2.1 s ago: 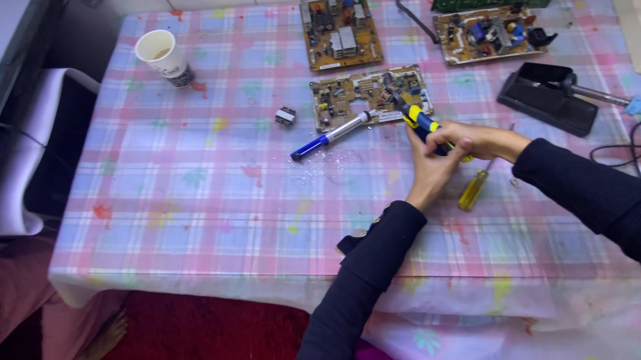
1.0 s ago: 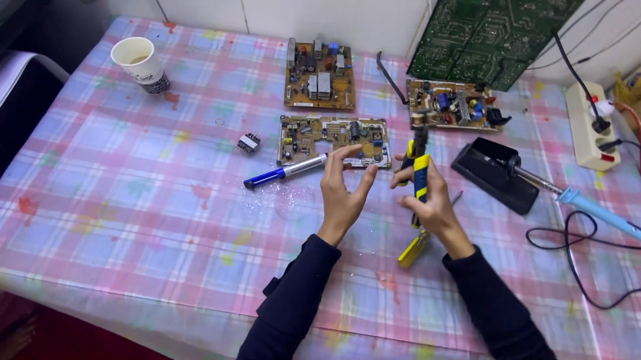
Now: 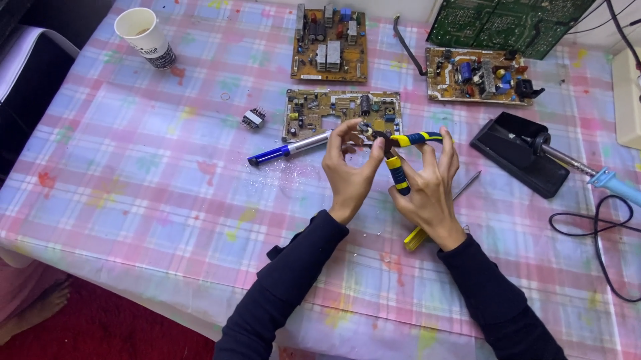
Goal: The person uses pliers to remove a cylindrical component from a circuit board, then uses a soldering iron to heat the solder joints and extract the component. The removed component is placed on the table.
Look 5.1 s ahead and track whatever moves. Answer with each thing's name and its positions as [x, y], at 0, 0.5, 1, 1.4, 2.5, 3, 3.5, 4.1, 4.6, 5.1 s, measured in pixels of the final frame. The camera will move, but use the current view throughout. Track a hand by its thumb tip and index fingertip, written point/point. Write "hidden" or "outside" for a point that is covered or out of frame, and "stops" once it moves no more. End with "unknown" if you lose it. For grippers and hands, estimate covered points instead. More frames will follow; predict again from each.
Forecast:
yellow and blue cutting pliers: [400, 153] [412, 149] [409, 156] [412, 164] [414, 152] [373, 147] [370, 119] [363, 130] [365, 130] [391, 148]
small black component with copper coils: [367, 131] [368, 126] [378, 135] [384, 128] [398, 111] [341, 107] [356, 63] [345, 85] [351, 90] [370, 106]
left hand: [383, 139]/[358, 120] [367, 134]/[368, 110] [368, 136]/[382, 123] [374, 139]/[388, 129] [402, 159]/[391, 123] [381, 141]/[373, 123] [410, 177]/[353, 127] [396, 156]/[354, 145] [397, 156]/[358, 148] [368, 134]/[344, 102]
right hand: [397, 186]/[394, 157] [412, 184]/[414, 169] [413, 193]/[413, 176] [410, 195]/[424, 188] [407, 184]/[409, 135] [363, 184]/[376, 141] [361, 162]/[361, 152] [363, 164]/[354, 153] [362, 155]/[352, 153] [376, 176]/[382, 167]

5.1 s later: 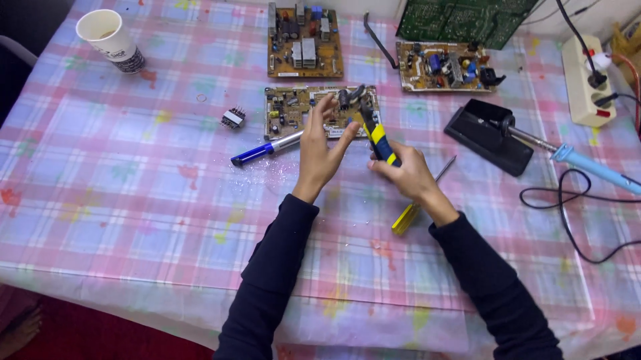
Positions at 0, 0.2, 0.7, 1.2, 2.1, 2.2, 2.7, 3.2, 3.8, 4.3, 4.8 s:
yellow and blue cutting pliers: [378, 136] [385, 144] [381, 146] [384, 148] [394, 152] stops
small black component with copper coils: [355, 96] [356, 103] [352, 113] [357, 118] [381, 134] [385, 135] [390, 131] [388, 134] [391, 132] [390, 145] [387, 146]
left hand: [357, 122]/[331, 93] [357, 123]/[348, 100] [356, 124]/[345, 110] [354, 124]/[346, 114] [369, 140]/[367, 132] [355, 139]/[355, 135] [388, 148]/[376, 127] [389, 146]/[367, 134] [395, 149]/[377, 124] [391, 155]/[388, 135] [388, 153]/[377, 129]
right hand: [366, 164]/[370, 155] [377, 171]/[389, 139] [375, 169]/[378, 165] [379, 169]/[393, 164] [389, 143]/[394, 133] [394, 141]/[398, 133] [401, 137]/[404, 129] [393, 139]/[401, 132] [398, 139]/[407, 131] [392, 154]/[398, 131] [387, 155]/[391, 141]

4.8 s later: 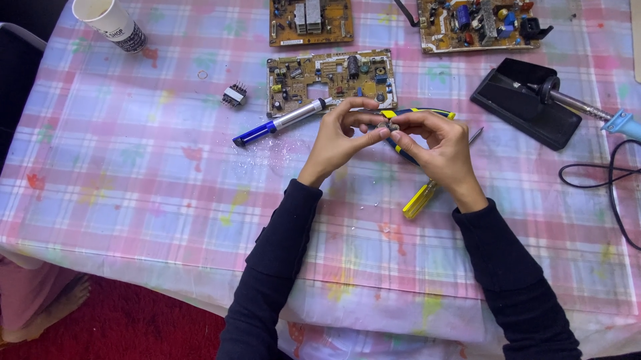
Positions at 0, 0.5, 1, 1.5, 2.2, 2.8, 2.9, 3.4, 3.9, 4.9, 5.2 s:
yellow and blue cutting pliers: [397, 128] [397, 128] [395, 126] [413, 102] [418, 97] [379, 133] [378, 135] [375, 134] [369, 133] [343, 122] [359, 85]
small black component with copper coils: [390, 125] [391, 123] [364, 104] [340, 85] [347, 83] [350, 78] [358, 82] [361, 84] [358, 82] [299, 87] [334, 28]
left hand: [390, 133]/[379, 105] [388, 129]/[385, 115] [359, 108]/[352, 99] [333, 91]/[326, 87] [340, 91]/[328, 82] [341, 91]/[331, 80] [351, 94]/[338, 83] [356, 99]/[344, 87] [352, 95]/[340, 83] [344, 102]/[343, 99] [363, 123]/[344, 86]
right hand: [390, 135]/[394, 119] [399, 122]/[403, 115] [393, 151]/[407, 129] [408, 126]/[418, 122] [411, 131]/[409, 132] [387, 174]/[387, 167] [382, 179]/[380, 169] [371, 171]/[375, 161] [360, 175]/[356, 124] [355, 171]/[350, 112] [352, 129]/[355, 123]

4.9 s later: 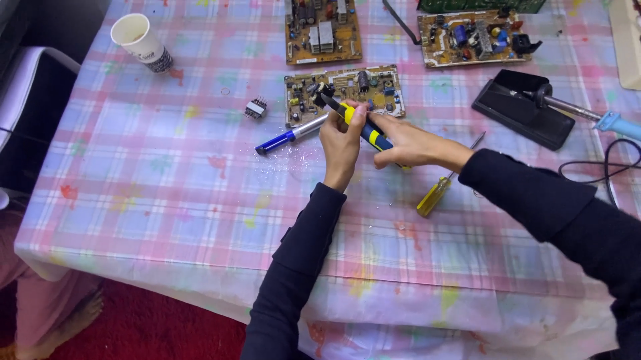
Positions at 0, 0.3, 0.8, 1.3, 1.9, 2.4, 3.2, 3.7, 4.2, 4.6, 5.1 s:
yellow and blue cutting pliers: [361, 123] [375, 89] [370, 108] [376, 119] [376, 112] [352, 121] [361, 118] [361, 127] [366, 119] [359, 116] [386, 89]
small black component with copper coils: [320, 94] [352, 42] [346, 73] [352, 87] [341, 82] [312, 110] [317, 109] [316, 119] [327, 111] [318, 100] [372, 47]
left hand: [362, 105]/[359, 104] [381, 121]/[359, 93] [416, 127]/[362, 109] [420, 129]/[374, 118] [391, 122]/[375, 110] [345, 106]/[359, 97] [339, 96]/[361, 102] [352, 121]/[362, 123] [356, 96]/[373, 101] [342, 84]/[357, 95] [416, 122]/[380, 89]
right hand: [372, 167]/[364, 117] [368, 129]/[370, 125] [384, 148]/[373, 148] [383, 154]/[379, 155] [379, 141]/[379, 129] [363, 157]/[373, 81] [396, 141]/[385, 79] [383, 129]/[384, 106] [388, 157]/[392, 82] [361, 158]/[381, 97] [375, 135]/[374, 132]

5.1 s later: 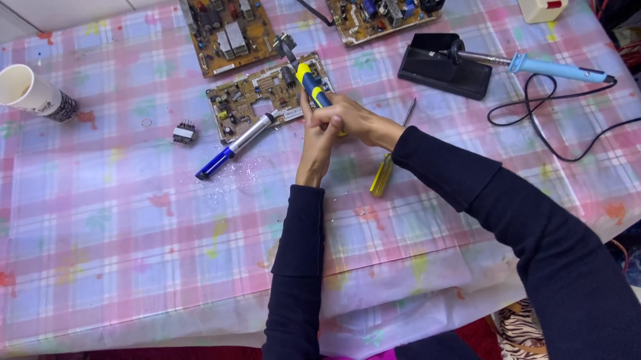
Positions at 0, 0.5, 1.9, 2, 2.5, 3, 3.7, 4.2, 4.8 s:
yellow and blue cutting pliers: [311, 84] [318, 84] [320, 106] [324, 100] [374, 70] [418, 57] [398, 80] [361, 99] [359, 109]
small black component with copper coils: [283, 45] [285, 41] [264, 88] [259, 87] hidden hidden [305, 148] [301, 149] [299, 147]
brown circuit board with a cutout: [270, 97] [270, 97] [270, 97] [270, 97] [270, 97] [279, 100] [304, 125] stops
left hand: [345, 113]/[305, 85] [347, 118]/[310, 84] [280, 89]/[266, 76] [272, 87]/[259, 74] [291, 119]/[289, 115] [311, 113]/[303, 95] [315, 159]/[309, 136] [321, 159]/[309, 132] [314, 156]/[305, 133]
right hand: [315, 131]/[314, 128] [311, 131]/[311, 126] [342, 149]/[326, 123] [345, 147]/[333, 125] [394, 121]/[387, 101] [435, 120]/[424, 94] [419, 116]/[403, 100] [374, 126]/[385, 92] [367, 166]/[367, 94]

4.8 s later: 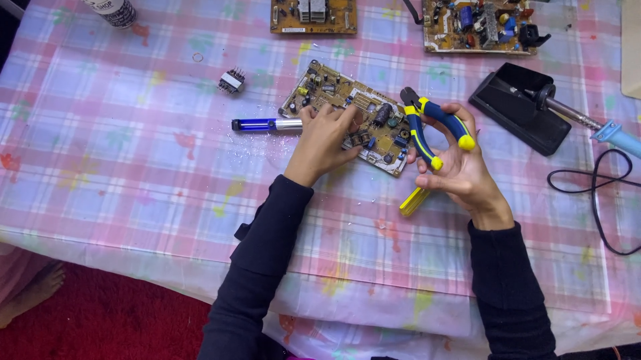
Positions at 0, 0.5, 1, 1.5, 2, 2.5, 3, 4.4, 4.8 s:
yellow and blue cutting pliers: [430, 120] [449, 110] [437, 89] [393, 109] [382, 114] [377, 114] [386, 109] [378, 112] [385, 107]
small black component with copper coils: [360, 139] [358, 134] [354, 138] [352, 137] [342, 133] [343, 133] [343, 133] [351, 134] [350, 129]
blue and silver desoldering pump: [277, 125] [277, 125] [277, 125] [277, 125] [277, 125] [278, 123] [274, 88] [308, 101] [295, 97]
left hand: [356, 152]/[357, 125] [353, 148]/[360, 124] [373, 151]/[357, 140] [358, 149]/[355, 128] [348, 150]/[344, 113] [268, 137]/[263, 116] [287, 83]/[285, 75] [328, 102]/[331, 99] [315, 96]/[320, 102]
right hand: [414, 183]/[444, 107] [440, 99]/[463, 69] [501, 49]/[492, 31] [411, 82]/[412, 66] [394, 97]/[395, 75] [384, 96]/[388, 75] [399, 91]/[407, 69] [378, 88]/[385, 70] [393, 80]/[399, 63]

